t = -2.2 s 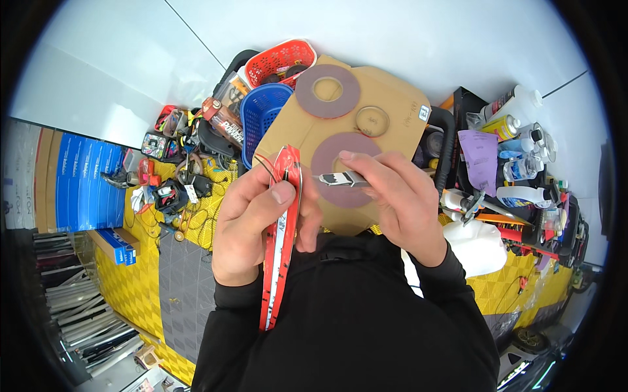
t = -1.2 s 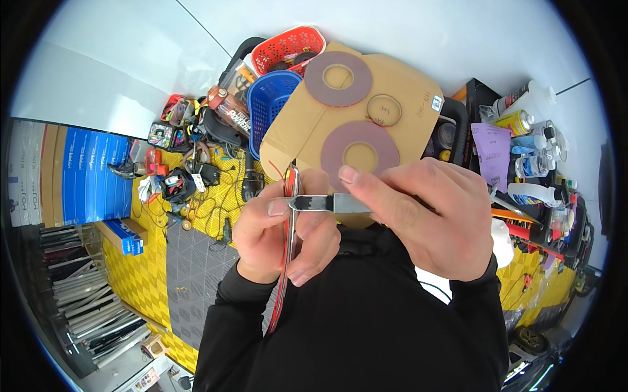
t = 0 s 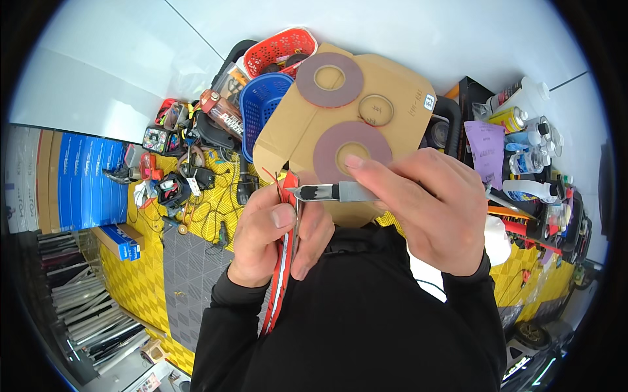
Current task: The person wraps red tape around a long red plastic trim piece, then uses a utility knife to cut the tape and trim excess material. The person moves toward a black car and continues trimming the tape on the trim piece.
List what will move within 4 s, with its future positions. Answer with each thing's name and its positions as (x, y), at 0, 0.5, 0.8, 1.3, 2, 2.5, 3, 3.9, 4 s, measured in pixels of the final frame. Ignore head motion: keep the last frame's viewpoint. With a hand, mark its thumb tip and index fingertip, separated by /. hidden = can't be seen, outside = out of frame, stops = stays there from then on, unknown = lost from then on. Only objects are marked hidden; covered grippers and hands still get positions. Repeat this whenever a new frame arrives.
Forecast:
long red plastic trim piece: (283, 255) (285, 255) (287, 255) (285, 253) (288, 260) (290, 262) (292, 262) (294, 267) (293, 267)
silver utility knife: (351, 192) (359, 195) (367, 198) (373, 175) (362, 199) (362, 188) (361, 180) (382, 185) (383, 185)
left hand: (285, 205)/(296, 221) (292, 205)/(310, 220) (290, 199)/(310, 219) (273, 184)/(292, 216) (283, 197)/(304, 224) (296, 198)/(307, 221) (305, 206)/(315, 226) (317, 221)/(323, 232) (318, 220)/(324, 233)
right hand: (383, 198)/(361, 164) (392, 202)/(371, 168) (387, 205)/(377, 174) (400, 191)/(374, 201) (375, 215)/(372, 184) (386, 195)/(379, 170) (382, 189)/(381, 163) (395, 194)/(392, 166) (395, 193)/(392, 165)

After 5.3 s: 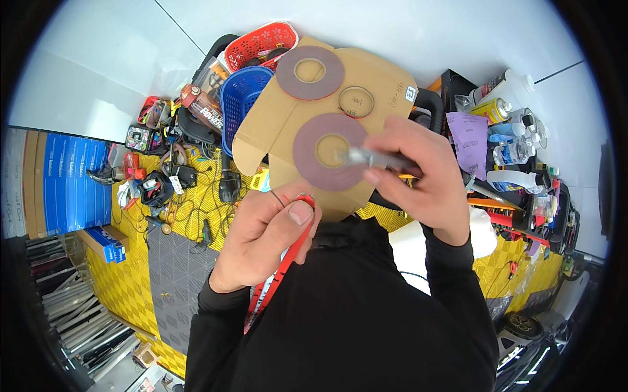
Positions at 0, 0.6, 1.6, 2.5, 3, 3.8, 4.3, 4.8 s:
long red plastic trim piece: (281, 265) (273, 271) (271, 258) (273, 229) (267, 190) (259, 165) (290, 153) (303, 147)
silver utility knife: (381, 160) (362, 190) (353, 150) (478, 162) (523, 214) (378, 154) (379, 139) (361, 149)
left hand: (308, 203)/(310, 232) (305, 201)/(306, 235) (305, 189)/(293, 208) (300, 185)/(307, 176) (289, 121)/(305, 113) (254, 136)/(260, 120) (286, 136)/(289, 132) (310, 139)/(315, 137)
right hand: (368, 173)/(369, 155) (370, 204)/(368, 175) (340, 174)/(340, 166) (454, 175)/(455, 176) (507, 214)/(502, 210) (374, 171)/(367, 161) (363, 147)/(369, 142) (352, 146)/(350, 152)

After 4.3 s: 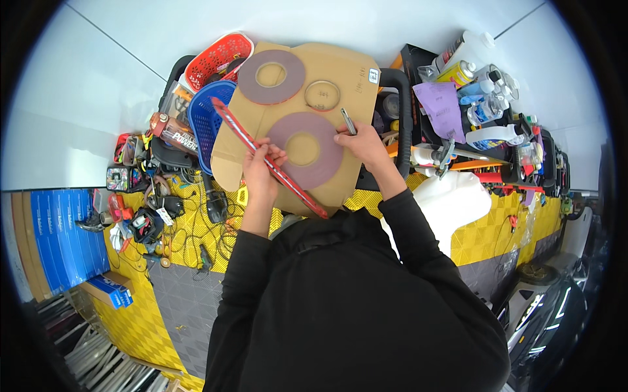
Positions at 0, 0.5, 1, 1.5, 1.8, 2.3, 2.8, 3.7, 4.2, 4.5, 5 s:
long red plastic trim piece: (267, 160) (279, 151) (282, 156) (283, 140) (274, 147) (254, 168) (258, 167) (214, 184) (180, 202) (164, 203) (147, 222)
silver utility knife: (351, 126) (336, 140) (350, 130) (352, 132) (326, 136) (289, 144) (294, 143) (283, 165) (333, 127) (323, 131) (314, 136)
large roll of red-backed tape: (303, 149) (298, 152) (302, 150) (328, 110) (316, 112) (288, 126) (296, 127) (260, 148) (330, 119) (328, 118) (323, 123)
nearly empty tape ring: (322, 95) (322, 95) (322, 95) (322, 95) (322, 95) (322, 95) (322, 95) (322, 95) (340, 86) (353, 97) (353, 97)
left hand: (260, 144)/(262, 139) (283, 141)/(288, 138) (284, 141)/(293, 139) (291, 129)/(304, 119) (287, 139)/(294, 129) (271, 153)/(269, 150) (269, 152)/(268, 147) (204, 160)/(205, 156) (158, 177)/(160, 169) (146, 183)/(146, 174) (118, 208)/(117, 195)
right hand: (337, 137)/(342, 131) (326, 139)/(326, 145) (335, 138)/(335, 135) (330, 133)/(336, 123) (303, 147)/(306, 139) (278, 157)/(275, 139) (283, 162)/(284, 135) (289, 182)/(276, 155) (320, 148)/(335, 122) (313, 149)/(331, 123) (309, 157)/(322, 133)

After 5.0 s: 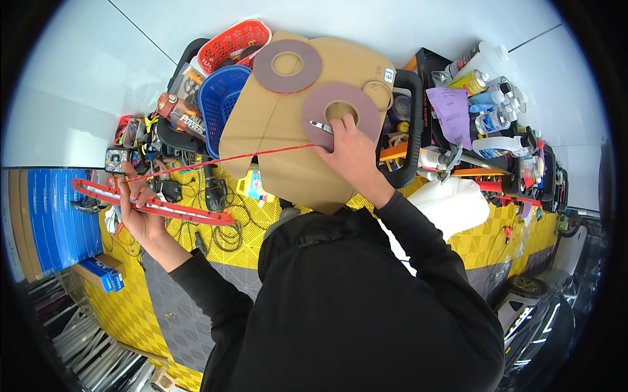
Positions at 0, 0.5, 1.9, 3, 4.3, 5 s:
long red plastic trim piece: (147, 204) (127, 237) (177, 267) (160, 217) (184, 199) (199, 172)
silver utility knife: (327, 129) (318, 132) (184, 249) (201, 183) (227, 165) (237, 147)
large roll of red-backed tape: (339, 116) (323, 119) stops
left hand: (118, 187)/(118, 174) (99, 223)/(98, 206) (169, 188)/(192, 180) (147, 235)/(143, 194) (153, 216)/(149, 174) (158, 165)/(168, 137)
right hand: (319, 150)/(335, 127) (313, 154)/(328, 126) (188, 272)/(181, 268) (179, 218)/(193, 216) (211, 196)/(224, 187) (217, 180)/(239, 178)

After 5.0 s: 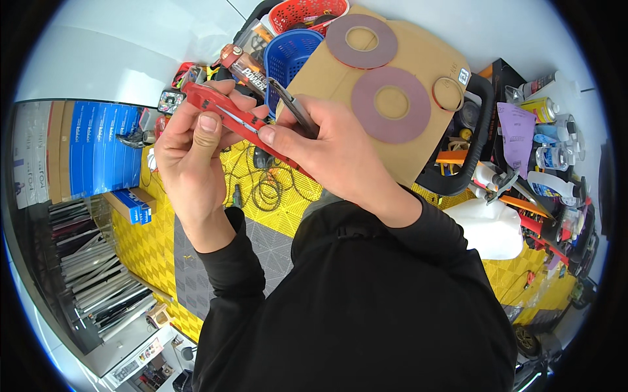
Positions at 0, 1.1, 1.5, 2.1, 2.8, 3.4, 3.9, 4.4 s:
long red plastic trim piece: (250, 124) (279, 101) (284, 101) (296, 101) (299, 102) (302, 102) (301, 105) (300, 109)
silver utility knife: (295, 108) (322, 106) (318, 103) (328, 98) (328, 104) (334, 103) (328, 102) (327, 112)
left hand: (207, 109)/(224, 84) (244, 84)/(272, 76) (257, 89)/(278, 74) (269, 90)/(296, 82) (293, 107)/(299, 87) (300, 114)/(305, 87) stops
right hand: (267, 136)/(291, 140) (296, 119)/(309, 118) (302, 110)/(313, 104) (312, 112)/(326, 108) (313, 115)/(328, 108) (317, 113)/(329, 112) (316, 116)/(330, 112) (318, 123)/(333, 117)

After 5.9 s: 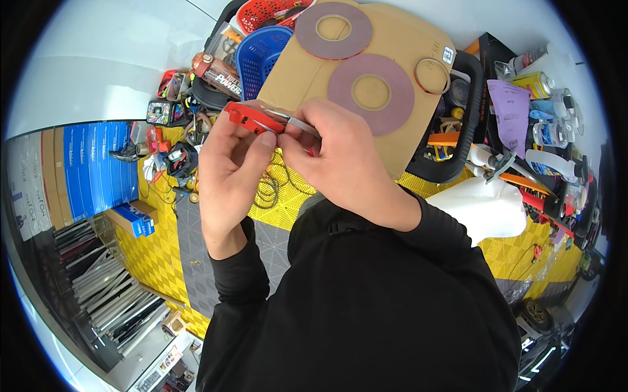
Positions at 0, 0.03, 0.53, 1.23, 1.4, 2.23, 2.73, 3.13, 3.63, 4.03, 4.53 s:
long red plastic trim piece: (269, 123) (269, 124) (273, 127) (271, 122) (267, 124) (265, 127) (266, 128) (263, 133) (273, 129) (270, 127) (256, 119)
silver utility knife: (297, 122) (297, 123) (303, 116) (299, 120) (298, 123) (294, 128) (293, 129) (293, 134) (299, 129) (297, 128) (310, 109)
left hand: (266, 135)/(267, 107) (266, 134)/(266, 107) (264, 137)/(273, 106) (277, 131)/(271, 106) (274, 133)/(268, 107) (270, 135)/(268, 110) (271, 137)/(268, 110) (269, 140)/(266, 114) (275, 142)/(273, 103) (271, 130)/(269, 103) (249, 116)/(246, 84)

